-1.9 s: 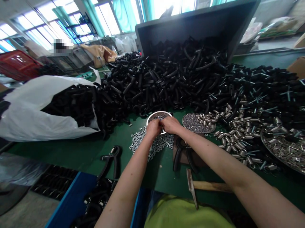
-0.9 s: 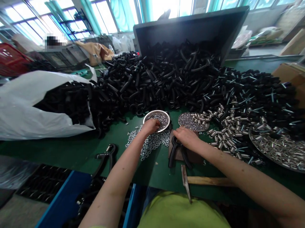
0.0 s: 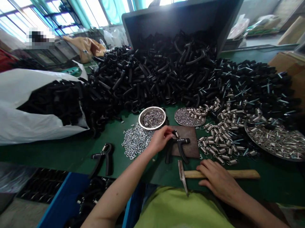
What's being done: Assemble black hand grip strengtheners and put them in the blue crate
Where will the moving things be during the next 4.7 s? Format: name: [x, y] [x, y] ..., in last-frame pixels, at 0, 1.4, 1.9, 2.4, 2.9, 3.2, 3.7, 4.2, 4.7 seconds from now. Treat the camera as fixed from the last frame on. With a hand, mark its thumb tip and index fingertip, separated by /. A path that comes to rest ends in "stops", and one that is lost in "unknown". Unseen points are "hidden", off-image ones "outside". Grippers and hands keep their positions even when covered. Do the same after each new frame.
wooden-handled hammer: [210, 174] [205, 156] [223, 176] [217, 174] [217, 174] [217, 174] [217, 174] [217, 174] [221, 175]
left hand: [172, 134]/[172, 131] [174, 149]/[172, 139] [179, 147]/[178, 142] [178, 129]/[179, 126] [180, 117]/[181, 117] [180, 120]/[180, 120] [171, 139]/[169, 139] [177, 141]/[177, 140] [179, 142]/[178, 140]
right hand: [202, 178]/[198, 173] [194, 151]/[187, 142] [216, 180]/[205, 171] [187, 119]/[184, 119] [186, 117]/[185, 117] [185, 120]/[183, 121] [179, 131]/[178, 132] [180, 133]/[178, 131] [222, 179]/[218, 175]

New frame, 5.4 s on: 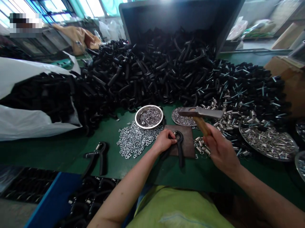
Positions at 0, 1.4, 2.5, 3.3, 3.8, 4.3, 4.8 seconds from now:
wooden-handled hammer: [206, 130] [200, 172] [209, 171] stops
black hand grip strengthener: [175, 144] [117, 144] hidden [99, 156] stops
black plastic grip handle: hidden hidden [159, 91] [146, 140] [151, 140] [164, 151] [164, 153]
steel coil spring: hidden hidden hidden [206, 131] [210, 136] [186, 151] [184, 152]
left hand: [175, 142]/[174, 139] [117, 149]/[115, 149] [163, 96]/[163, 98] [148, 143]/[152, 138] [155, 143]/[157, 138] [179, 156]/[175, 152] [178, 156]/[175, 152]
right hand: [202, 138]/[196, 127] [205, 178]/[197, 167] [212, 141]/[207, 140] [206, 133]/[205, 130] [208, 136]/[206, 134] [183, 153]/[182, 150] [182, 152]/[180, 150]

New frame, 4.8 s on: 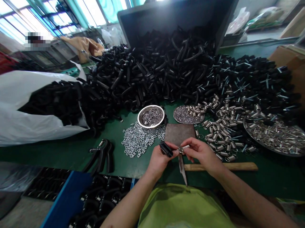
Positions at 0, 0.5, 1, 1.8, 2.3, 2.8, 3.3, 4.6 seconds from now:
black plastic grip handle: [166, 149] [177, 160] [177, 164] [181, 160] [181, 156] [173, 152] [177, 156] [172, 142]
steel coil spring: [185, 148] [186, 147] [188, 153] [189, 148] [189, 146] [174, 136] [172, 137] [171, 128]
adjusting screw with black knob: hidden hidden hidden hidden hidden [236, 87] [182, 142] [178, 141]
left hand: [179, 152]/[177, 149] [189, 155]/[184, 154] [191, 166]/[186, 162] [183, 144]/[189, 155] [186, 146]/[188, 155] [172, 137]/[179, 145] [173, 140]/[175, 144] [179, 143]/[166, 136]
right hand: [183, 149]/[182, 146] [185, 148]/[182, 144] [196, 140]/[194, 140] [186, 146]/[183, 147] [202, 122]/[199, 124] [232, 94]/[228, 91] [183, 144]/[179, 141] [176, 134]/[176, 145]

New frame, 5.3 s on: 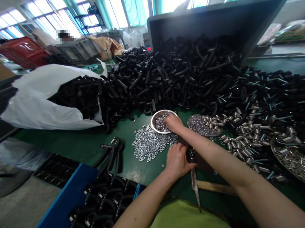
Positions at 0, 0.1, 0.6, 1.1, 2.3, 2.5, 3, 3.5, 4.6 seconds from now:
wooden-handled hammer: [219, 188] [219, 188] [219, 188] [219, 188] [219, 188] [219, 188] [219, 188] [219, 188] [225, 160]
black plastic grip handle: [191, 155] [190, 155] [190, 155] [190, 157] [186, 150] [183, 155] [185, 158] [185, 151] [188, 154]
steel coil spring: hidden hidden hidden hidden [194, 147] [192, 141] [189, 141] [193, 144] [195, 148]
left hand: [195, 166]/[188, 150] [195, 165]/[188, 150] [194, 165]/[188, 151] [194, 165]/[189, 149] [196, 156]/[187, 142] [182, 142]/[185, 144] [181, 143]/[187, 147] [197, 159]/[192, 145] [194, 166]/[188, 149]
right hand: [167, 123]/[165, 125] [168, 122]/[166, 123] [191, 142]/[191, 144] [191, 147]/[191, 150] [203, 126]/[202, 125] [199, 139]/[198, 137] [193, 149]/[193, 150] [195, 149]/[191, 146] [225, 166]/[214, 153]

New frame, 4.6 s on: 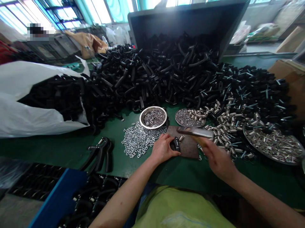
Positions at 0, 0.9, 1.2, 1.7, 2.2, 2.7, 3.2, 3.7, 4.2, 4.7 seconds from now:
wooden-handled hammer: [206, 146] [207, 175] [212, 171] stops
black plastic grip handle: [175, 144] [173, 141] [180, 148] [190, 151] [192, 151] [184, 161] [184, 163] [184, 159] [187, 155] [182, 145]
steel coil spring: [181, 139] [175, 130] [186, 133] [185, 134] [186, 134] [181, 134] [182, 139] [180, 139] [181, 134] hidden
black hooked grip handle: hidden hidden hidden [138, 108] [132, 104] [167, 142] [171, 145] [169, 147] [175, 140] [170, 144]
left hand: [180, 154]/[175, 140] [182, 147]/[171, 136] [184, 150]/[182, 139] [142, 107]/[146, 108] [130, 109]/[130, 107] [188, 153]/[177, 140] [188, 153]/[179, 138] [184, 157]/[171, 133] [188, 149]/[179, 129] [153, 122]/[153, 120]
right hand: [204, 149]/[196, 140] [198, 172]/[193, 159] [185, 141]/[182, 136] [183, 141]/[183, 141] [185, 138]/[185, 138] [185, 143]/[181, 143] [190, 149]/[186, 146] [178, 143]/[180, 148] [179, 135]/[181, 138] [160, 120]/[160, 122]

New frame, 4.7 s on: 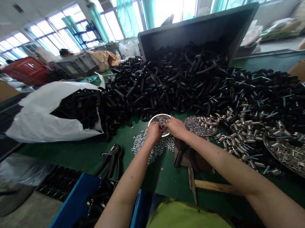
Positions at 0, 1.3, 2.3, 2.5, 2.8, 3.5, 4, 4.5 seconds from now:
wooden-handled hammer: [218, 187] [218, 187] [218, 187] [218, 187] [226, 191] [216, 152] [251, 202] [246, 192]
black plastic grip handle: [193, 155] [193, 158] [193, 158] [193, 158] [193, 158] [193, 157] [190, 151] [181, 153]
black hooked grip handle: [180, 154] [180, 149] [183, 148] [183, 147] [182, 148] [182, 146] [181, 144] [194, 155]
adjusting screw with black knob: hidden hidden hidden hidden [201, 151] [201, 150] [197, 141] [181, 144]
left hand: [161, 129]/[161, 127] [183, 142]/[182, 141] [190, 145]/[188, 146] [189, 148]/[189, 147] [184, 155]/[189, 145] [184, 154]/[187, 145] [183, 152]/[185, 143] [197, 166]/[197, 157]
right hand: [168, 128]/[168, 130] [199, 140]/[195, 140] [188, 136]/[189, 137] [192, 142]/[192, 139] [216, 190]/[215, 187] [210, 150]/[205, 143] [234, 195]/[223, 178] [224, 168]/[217, 161]

